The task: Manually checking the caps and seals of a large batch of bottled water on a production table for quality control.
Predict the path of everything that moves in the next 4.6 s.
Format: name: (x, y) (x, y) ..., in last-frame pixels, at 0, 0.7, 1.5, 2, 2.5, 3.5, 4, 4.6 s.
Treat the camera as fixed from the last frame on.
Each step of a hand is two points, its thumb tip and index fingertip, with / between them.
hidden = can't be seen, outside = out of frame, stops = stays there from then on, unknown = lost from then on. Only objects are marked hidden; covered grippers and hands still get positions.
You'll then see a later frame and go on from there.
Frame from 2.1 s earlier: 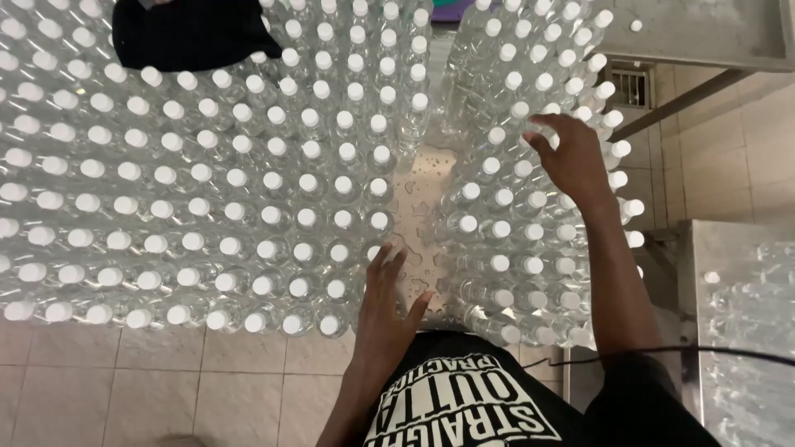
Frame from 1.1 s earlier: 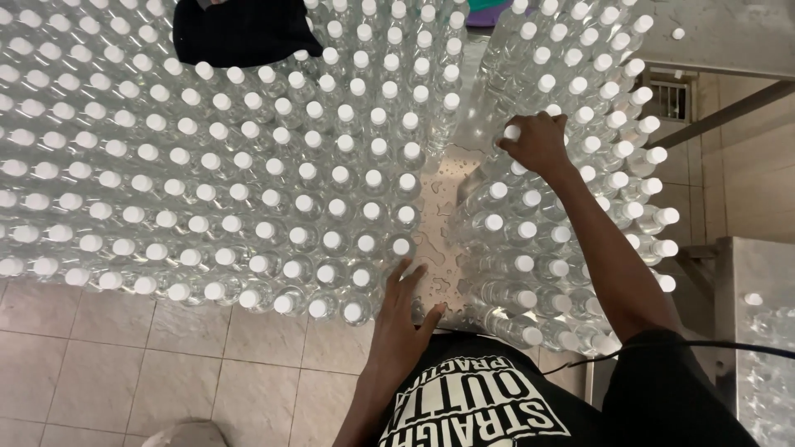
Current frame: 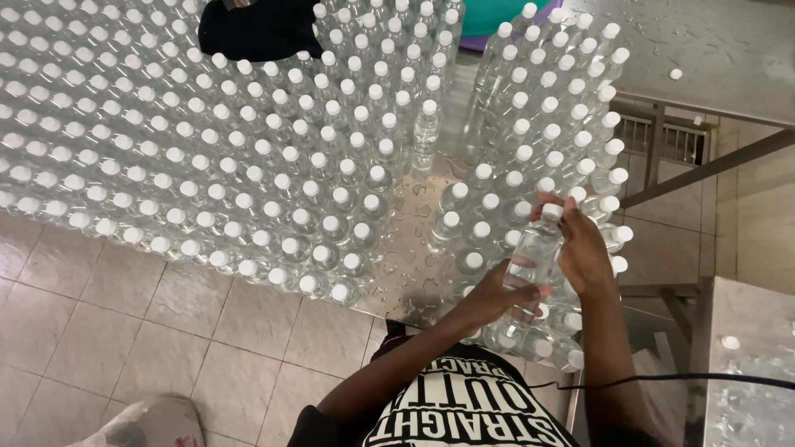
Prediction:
clear water bottle with white cap: (534, 258) (531, 256) (523, 265) (522, 300) (523, 275) (516, 290) (520, 299) (525, 301)
left hand: (537, 293)/(531, 267) (534, 290)/(528, 270) (527, 315)/(531, 268) (518, 329)/(538, 305) (517, 317)/(507, 272) (518, 322)/(519, 294) (522, 324)/(531, 313) (522, 328)/(537, 305)
right hand: (569, 199)/(538, 196) (562, 210)/(540, 200) (589, 207)/(571, 195) (585, 244)/(569, 215) (563, 243)/(561, 227) (567, 253)/(564, 222) (590, 249)/(561, 220) (606, 252)/(577, 221)

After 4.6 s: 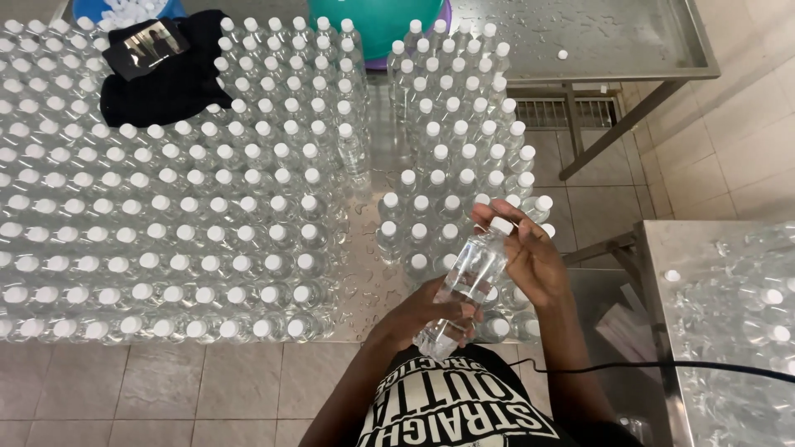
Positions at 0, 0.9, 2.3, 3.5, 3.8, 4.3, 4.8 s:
clear water bottle with white cap: (466, 286) (460, 291) (352, 195) (346, 178) stops
clear water bottle with white cap: (389, 211) (389, 211) (389, 211) (389, 211) (387, 217) (384, 205) (457, 250)
left hand: (467, 312)/(480, 287) (444, 303)/(469, 299) (370, 242)/(315, 198) (355, 276)/(337, 241) (359, 285)/(341, 252) (400, 269)/(356, 211) (465, 282)/(469, 262)
right hand: (523, 222)/(495, 201) (509, 225)/(494, 215) (354, 169)/(364, 150) (396, 191)/(400, 182) (394, 212)/(400, 199) (406, 207)/(410, 184) (464, 193)/(461, 193)

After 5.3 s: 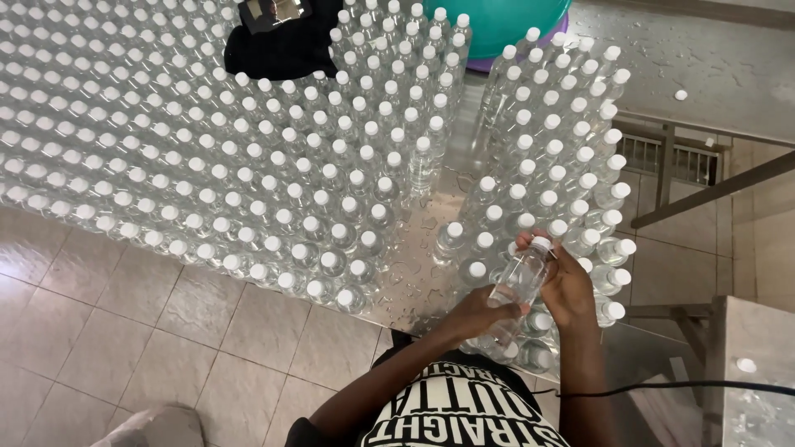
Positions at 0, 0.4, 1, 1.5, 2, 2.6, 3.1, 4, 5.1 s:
clear water bottle with white cap: (517, 289) (518, 290) (524, 294) (521, 300) (521, 314) (526, 318) (523, 317) (522, 271) (420, 193)
left hand: (522, 307)/(516, 298) (520, 307)/(514, 299) (523, 322)/(515, 298) (523, 329)/(519, 305) (521, 318)/(538, 327) (520, 331)/(532, 332) (523, 339)/(521, 315) (519, 310)/(492, 268) (422, 261)/(393, 214)
right hand: (557, 241)/(538, 230) (559, 240)/(541, 227) (564, 247)/(561, 234) (568, 253)/(563, 233) (592, 260)/(569, 235) (602, 267)/(574, 239) (586, 263)/(570, 247) (565, 240)/(560, 230) (418, 179)/(425, 163)

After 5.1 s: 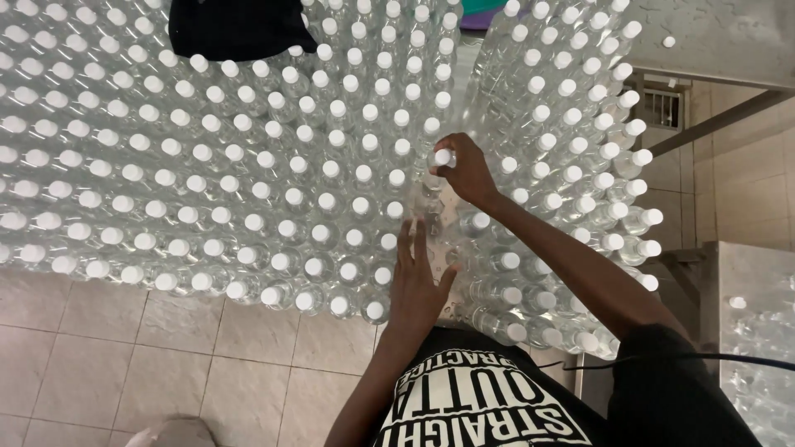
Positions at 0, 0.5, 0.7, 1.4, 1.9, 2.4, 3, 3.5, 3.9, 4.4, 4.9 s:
clear water bottle with white cap: (468, 226) (468, 226) (468, 226) (468, 226) (473, 248) (562, 259) (553, 279) (553, 268) (559, 264) (543, 287) (543, 295)
left hand: (459, 264)/(419, 215) (459, 265)/(436, 224) (461, 262)/(439, 222) (475, 278)/(450, 240) (490, 283)/(462, 232) (571, 289)/(569, 268) (569, 290)/(568, 287) (575, 302)/(559, 276) (572, 312)/(540, 267) (552, 318)/(546, 294) (556, 315)/(559, 307)
right hand: (430, 167)/(436, 148) (427, 171)/(432, 150) (419, 177)/(426, 151) (480, 223)/(480, 199) (479, 252)/(483, 235) (593, 201)/(564, 199) (592, 217)/(569, 202) (592, 216)/(580, 207) (592, 225)/(590, 209) (596, 225)/(578, 206) (607, 221)/(576, 199)

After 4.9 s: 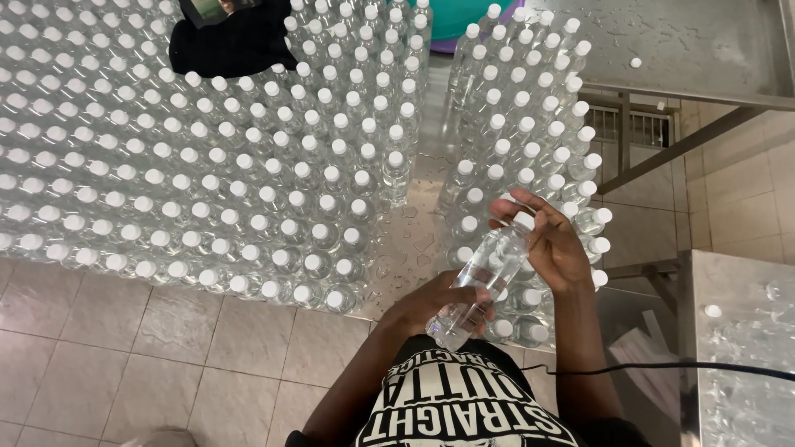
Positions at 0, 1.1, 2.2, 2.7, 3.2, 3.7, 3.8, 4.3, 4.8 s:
clear water bottle with white cap: (482, 279) (475, 271) (420, 225) (390, 208) stops
clear water bottle with white cap: (457, 186) (457, 186) (457, 186) (457, 186) (457, 186) (445, 185) (443, 186) (501, 243) (501, 275)
left hand: (485, 293)/(496, 290) (478, 293)/(476, 280) (423, 262)/(392, 220) (414, 291)/(400, 256) (419, 293)/(413, 261) (427, 291)/(416, 257) (427, 280)/(416, 247) (503, 297)/(494, 219) (517, 279)/(517, 276)
right hand: (540, 210)/(516, 192) (513, 222)/(503, 212) (428, 209)/(432, 187) (383, 196)/(388, 181) (402, 194)/(401, 168) (449, 174)/(462, 163) (441, 175)/(455, 164) (515, 222)/(525, 206) (535, 208)/(509, 202)

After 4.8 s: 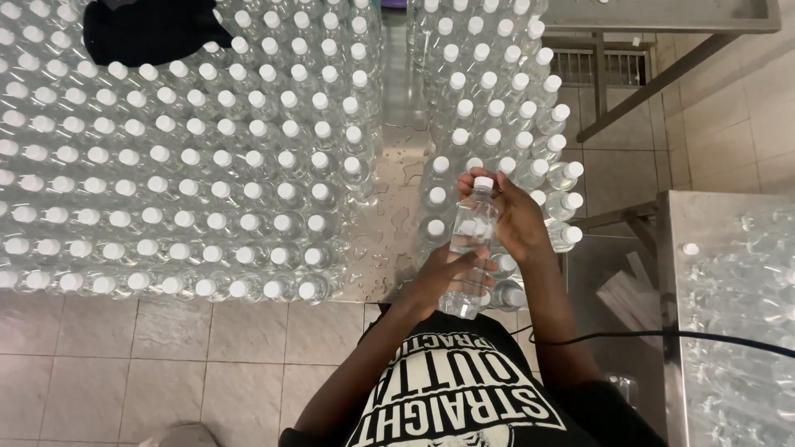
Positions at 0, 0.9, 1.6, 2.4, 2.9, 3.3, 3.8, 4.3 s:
clear water bottle with white cap: (471, 246) (461, 250) (454, 258) (458, 240) (457, 266) (455, 264) (452, 268) (451, 203)
left hand: (485, 250)/(488, 244) (478, 260)/(478, 248) (468, 278)/(464, 258) (469, 275)/(448, 248) (448, 274)/(474, 275) (459, 279)/(469, 273) (433, 270)/(466, 280) (445, 252)/(417, 212)
right hand: (500, 171)/(474, 168) (492, 185)/(477, 167) (493, 191)/(482, 177) (492, 193)/(480, 182) (516, 191)/(493, 176) (498, 194)/(480, 188) (506, 194)/(491, 183) (478, 171)/(469, 163)

